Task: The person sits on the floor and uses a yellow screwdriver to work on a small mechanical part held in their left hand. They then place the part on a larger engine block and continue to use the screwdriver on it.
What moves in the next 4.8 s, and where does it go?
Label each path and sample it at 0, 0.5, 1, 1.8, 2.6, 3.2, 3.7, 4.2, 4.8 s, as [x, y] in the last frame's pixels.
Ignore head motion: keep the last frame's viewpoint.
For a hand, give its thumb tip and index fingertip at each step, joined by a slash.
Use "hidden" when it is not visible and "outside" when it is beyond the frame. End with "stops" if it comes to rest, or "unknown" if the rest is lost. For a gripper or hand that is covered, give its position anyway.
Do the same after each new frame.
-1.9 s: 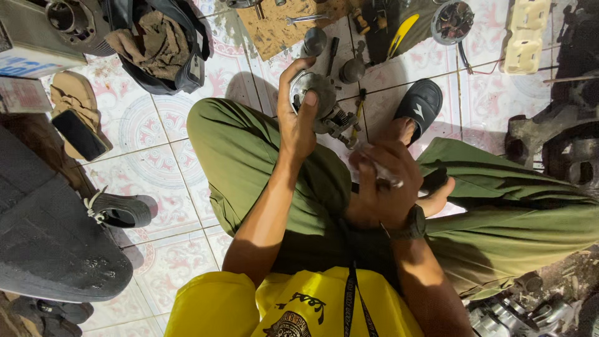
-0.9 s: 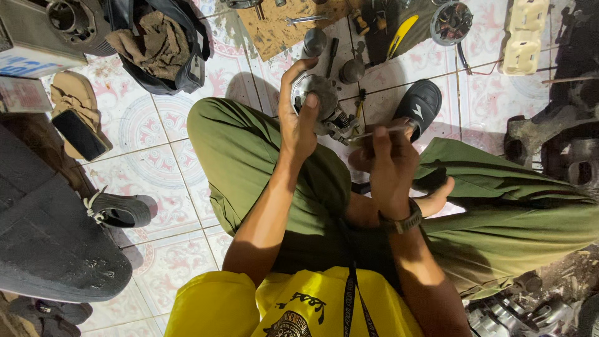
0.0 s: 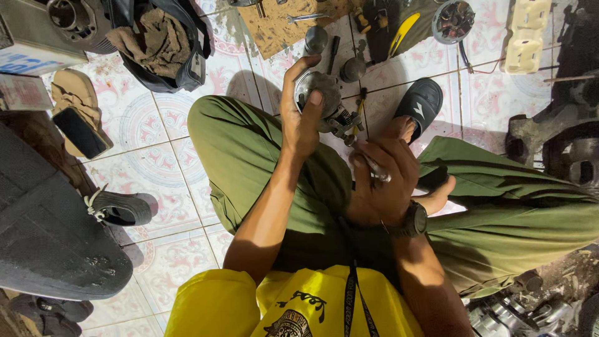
small silver wrench: [371, 163] [379, 130] [371, 163] [401, 134] [347, 176] [374, 133] [382, 173] [383, 158] [398, 145]
right hand: [361, 148]/[358, 146] [377, 126]/[360, 134] [360, 148]/[358, 147] [401, 133]/[391, 124] [341, 160]/[342, 154] [368, 129]/[375, 152] [371, 154]/[367, 151] [366, 152]/[368, 142] [392, 144]/[389, 133]

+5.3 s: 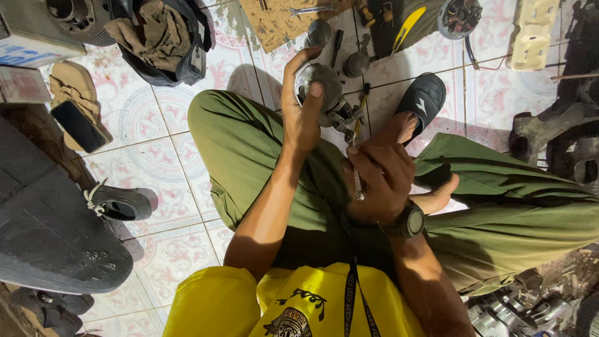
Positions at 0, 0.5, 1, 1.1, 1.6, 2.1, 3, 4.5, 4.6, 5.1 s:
small silver wrench: [356, 175] [383, 159] [380, 131] [396, 138] [377, 161] [380, 128] [393, 136] [376, 156] [378, 153] [387, 142]
right hand: [349, 161]/[349, 151] [365, 149]/[364, 140] [386, 127]/[378, 143] [394, 135]/[388, 126] [359, 145]/[361, 146] [372, 163]/[375, 122] [385, 134]/[379, 140] [363, 144]/[361, 134] [366, 143]/[362, 133] [372, 131]/[365, 128]

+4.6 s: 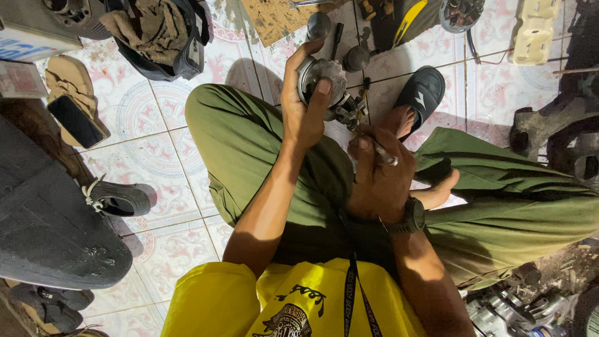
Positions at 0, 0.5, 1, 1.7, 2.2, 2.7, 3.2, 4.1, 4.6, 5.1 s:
gray metal mechanical part with spring: [328, 90] [328, 89] [288, 65] [305, 60] [297, 65] [304, 65] [321, 73] [333, 89] [327, 100] [333, 97]
small silver wrench: [378, 148] [388, 137] [362, 115] [349, 104] [346, 105] [343, 106] [343, 106] [343, 106] hidden hidden
yellow screwdriver: [364, 94] [364, 94] [364, 94] [364, 94] [364, 94] [367, 98] [389, 62] [448, 79] [437, 98] [441, 93]
left hand: [325, 81]/[316, 45] [326, 83]/[311, 44] [265, 56]/[265, 35] [287, 47]/[279, 29] [278, 57]/[271, 46] [284, 52]/[286, 53] [303, 60]/[316, 60] [314, 90]/[320, 77] [322, 91]/[330, 80] [314, 84]/[326, 76]
right hand: [366, 138]/[362, 128] [373, 126]/[365, 123] [394, 73]/[393, 83] [350, 111]/[349, 118] [348, 109]/[349, 111] [361, 112]/[366, 113] [377, 75]/[385, 74] [415, 82]/[420, 62] [391, 103]/[395, 90] [388, 95]/[390, 92]

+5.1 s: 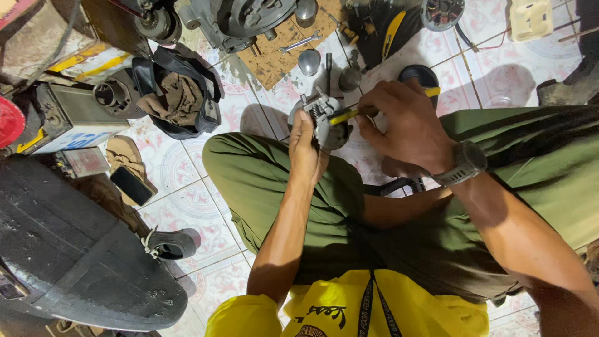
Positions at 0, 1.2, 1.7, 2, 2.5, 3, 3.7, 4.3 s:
yellow screwdriver: [384, 106] [369, 113] [364, 116] [367, 113] [364, 114] [377, 102] [362, 117] [374, 106]
right hand: [359, 112]/[359, 110] [342, 125]/[346, 125] [338, 127]/[339, 126] [341, 126]/[343, 126] [335, 126]/[340, 127] [352, 115]/[353, 115] [333, 131]/[338, 134] [347, 120]/[348, 118]

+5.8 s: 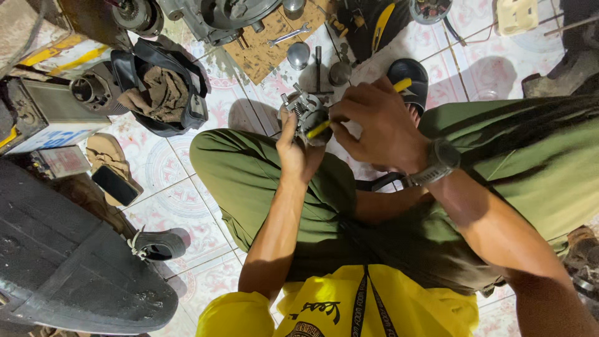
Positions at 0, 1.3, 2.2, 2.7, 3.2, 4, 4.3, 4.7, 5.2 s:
yellow screwdriver: [358, 109] [353, 117] [350, 118] [363, 107] [369, 104] [369, 104] [358, 114] [362, 110] [369, 103]
right hand: [332, 120]/[334, 121] [326, 132]/[326, 131] [324, 132]/[326, 134] [334, 122]/[338, 123] [339, 115]/[344, 120] [342, 117]/[346, 117] [327, 129]/[334, 130] [333, 125]/[338, 127] [343, 115]/[346, 118]

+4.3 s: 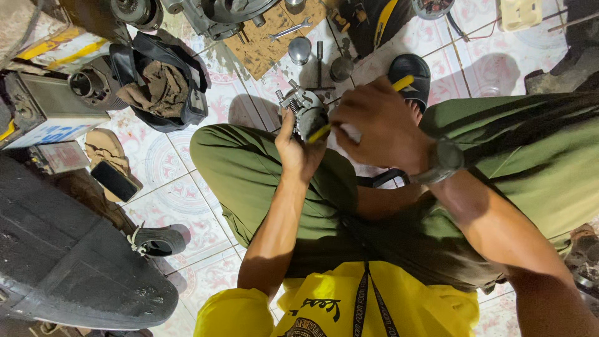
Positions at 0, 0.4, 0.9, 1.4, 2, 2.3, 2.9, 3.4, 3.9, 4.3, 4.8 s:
yellow screwdriver: [360, 110] [364, 105] [372, 98] [368, 103] [360, 109] [356, 114] [365, 103] [367, 104] [357, 115] [353, 120] [363, 110]
left hand: [292, 113]/[297, 100] [291, 111]/[297, 98] [291, 111]/[295, 96] [291, 113]/[294, 99] [291, 112]/[294, 100] [288, 109]/[294, 96] [287, 110]/[295, 95] [286, 110]/[296, 98] [288, 111]/[296, 98] [290, 112]/[292, 97] [273, 109]/[289, 97]
right hand: [328, 125]/[336, 126] [335, 121]/[340, 123] [345, 111]/[348, 113] [342, 117]/[343, 117] [329, 124]/[334, 127] [328, 124]/[332, 129] [337, 117]/[339, 115] [337, 118]/[340, 116] [329, 126]/[331, 129] [327, 131]/[326, 135] [331, 121]/[336, 124]

